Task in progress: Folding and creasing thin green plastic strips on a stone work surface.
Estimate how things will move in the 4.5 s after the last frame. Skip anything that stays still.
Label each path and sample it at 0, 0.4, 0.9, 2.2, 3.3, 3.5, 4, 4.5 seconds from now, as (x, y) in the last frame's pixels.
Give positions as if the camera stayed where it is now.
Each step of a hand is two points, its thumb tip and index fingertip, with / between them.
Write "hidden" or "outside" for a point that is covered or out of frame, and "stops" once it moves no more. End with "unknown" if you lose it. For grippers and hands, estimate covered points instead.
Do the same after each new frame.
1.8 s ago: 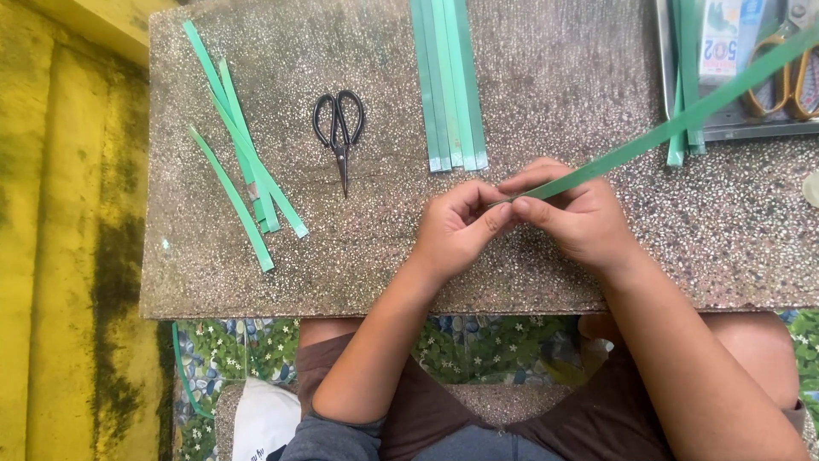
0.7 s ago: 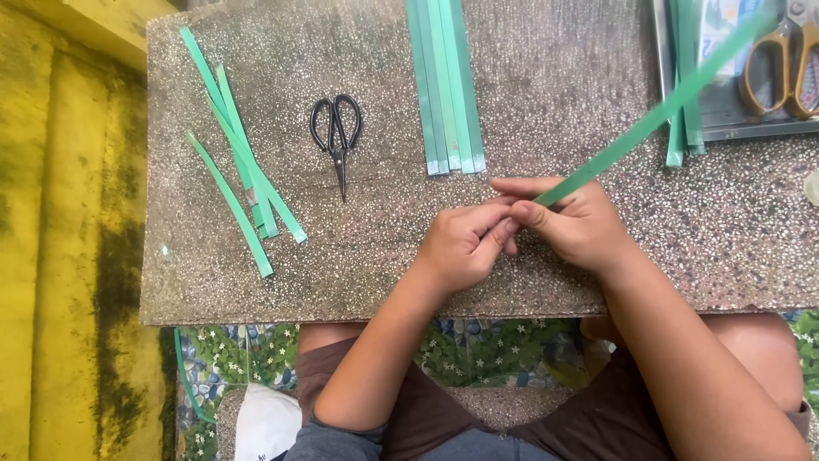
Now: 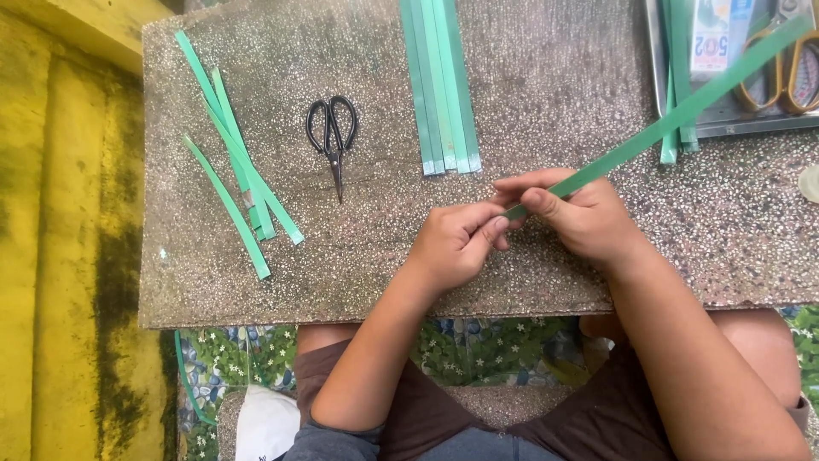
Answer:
long green plastic strip: (621, 154) (617, 151) (600, 158) (567, 181) (558, 193) (559, 189) (555, 207) (533, 205)
left hand: (504, 221)/(514, 230) (502, 218)/(510, 233) (513, 216)/(508, 246) (505, 221)/(508, 240) (525, 218)/(515, 241) (520, 216)/(511, 239) (522, 219)/(516, 235) (514, 224)/(510, 243)
right hand: (523, 189)/(498, 182) (521, 188)/(500, 192) (511, 198)/(489, 189) (513, 196)/(492, 187) (531, 191)/(495, 183) (530, 191)/(500, 173) (524, 203)/(507, 177) (540, 192)/(529, 162)

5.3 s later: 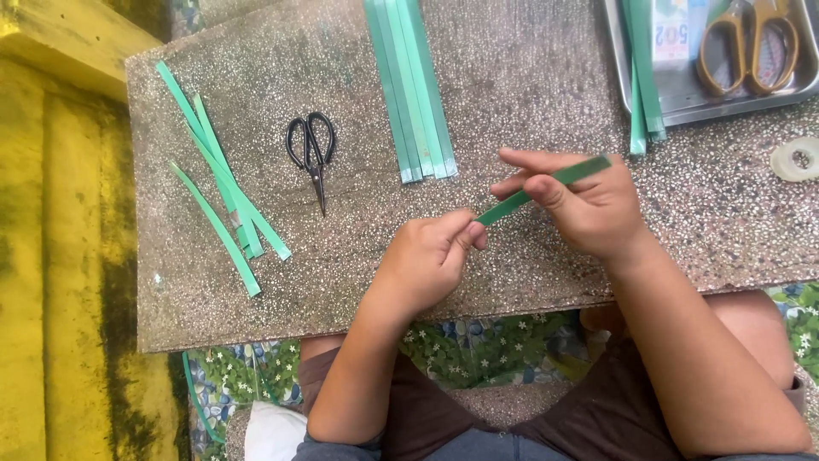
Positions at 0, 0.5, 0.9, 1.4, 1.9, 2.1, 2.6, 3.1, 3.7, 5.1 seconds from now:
long green plastic strip: (504, 207) (497, 198) (487, 200) (509, 185) (532, 170) (534, 169) (548, 185) (540, 195) (541, 197) (545, 202)
left hand: (477, 227)/(477, 249) (476, 223)/(484, 223) (469, 214)/(477, 192) (446, 210)/(451, 190) (462, 215)/(467, 193) (461, 213)/(468, 199) (477, 229)/(489, 229) (470, 221)/(473, 243) (471, 220)/(471, 246) (480, 226)/(481, 254)
right hand: (527, 184)/(503, 158) (512, 197)/(499, 187) (505, 196)/(499, 186) (528, 179)/(528, 172) (505, 182)/(489, 173) (508, 179)/(489, 172) (520, 180)/(502, 168) (504, 199)/(491, 194) (493, 215)/(479, 184) (495, 206)/(471, 188)

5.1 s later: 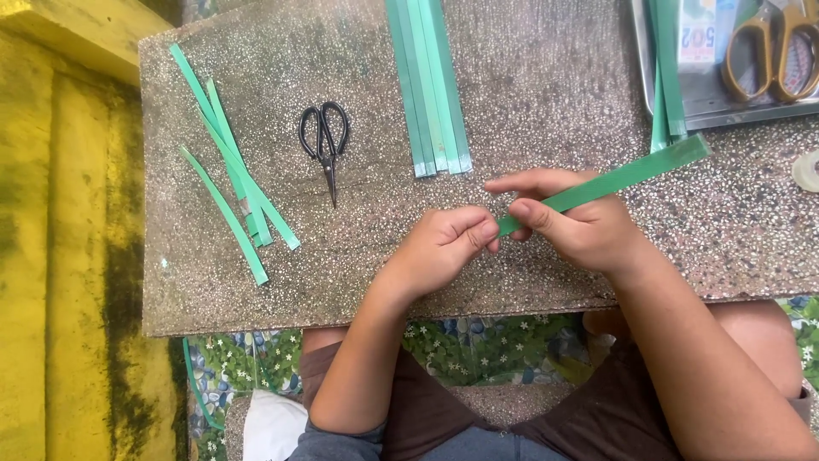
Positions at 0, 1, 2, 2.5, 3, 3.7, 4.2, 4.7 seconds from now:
long green plastic strip: (566, 201) (597, 160) (614, 166) (623, 170) (623, 168) (630, 161) (605, 133) (632, 204)
left hand: (497, 222)/(496, 251) (473, 215)/(475, 213) (473, 201)/(475, 200) (475, 200)/(477, 199) (472, 199)/(475, 195) (482, 198)/(487, 186) (494, 209)/(498, 212) (495, 215)/(510, 226)
right hand: (514, 203)/(489, 183) (552, 168)/(537, 164) (525, 196)/(526, 187) (513, 204)/(511, 190) (527, 184)/(510, 185) (517, 181)/(502, 176) (505, 197)/(498, 185) (494, 202)/(485, 198)

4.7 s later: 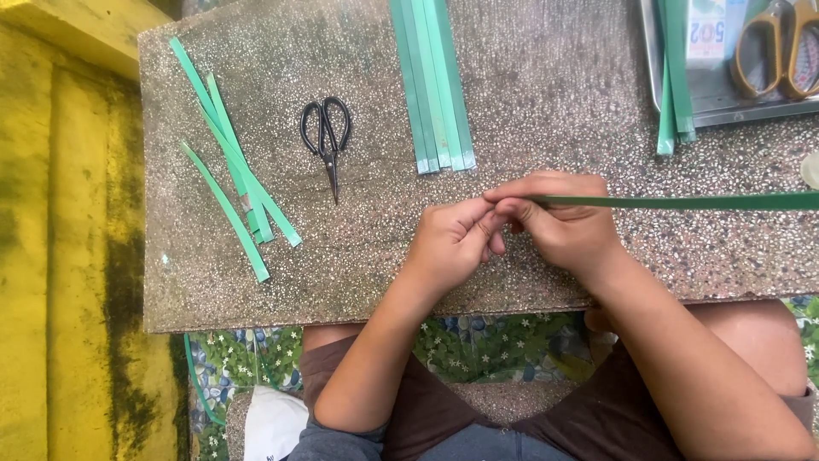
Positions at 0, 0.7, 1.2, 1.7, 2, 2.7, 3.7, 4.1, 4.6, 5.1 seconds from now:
long green plastic strip: (640, 202) (634, 133) (623, 146) (612, 150) (592, 158) (569, 165) (539, 176) (540, 178) (536, 162) (558, 142)
left hand: (500, 213)/(515, 224) (499, 217)/(509, 232) (485, 220)/(495, 232) (471, 222)/(483, 234) (488, 220)/(497, 234) (486, 222)/(492, 231) (472, 218)/(483, 230) (470, 217)/(483, 232) (462, 198)/(482, 183) (435, 188)/(435, 169)
right hand: (498, 199)/(490, 195) (529, 178)/(513, 165) (561, 152)/(538, 143) (569, 145)/(545, 137) (542, 162)/(515, 154) (556, 152)/(534, 150) (593, 133)/(576, 113) (636, 112)/(593, 112) (576, 148)/(559, 144) (639, 111)/(624, 113)

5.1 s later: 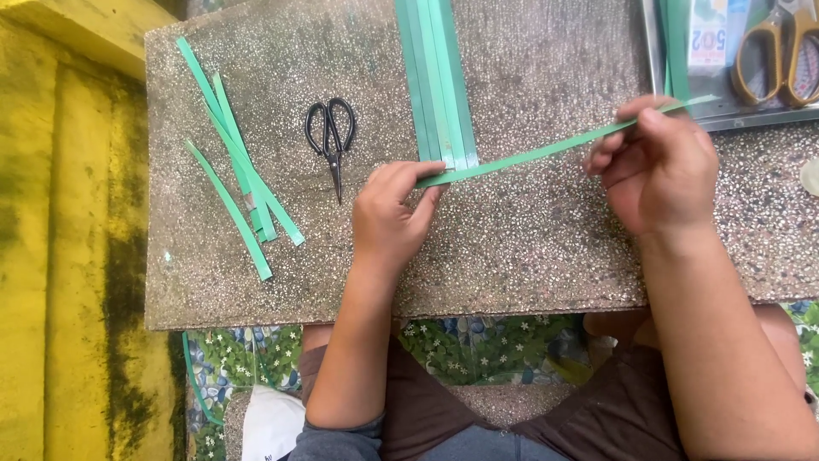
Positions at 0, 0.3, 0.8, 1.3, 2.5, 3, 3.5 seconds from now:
long green plastic strip: (563, 145) (563, 143) (644, 157) (664, 156) (666, 174) (673, 185) (665, 180)
left hand: (441, 189)/(441, 169) (440, 183)/(437, 166) (494, 208)/(503, 211) (514, 221)/(516, 252) (505, 227)/(509, 251) (502, 227)/(509, 251) (491, 230)/(501, 253)
right hand: (644, 115)/(628, 117) (657, 111)/(642, 110) (510, 199)/(501, 189) (509, 203)/(487, 193) (530, 222)/(493, 187) (508, 209)/(479, 195) (533, 206)/(502, 184)

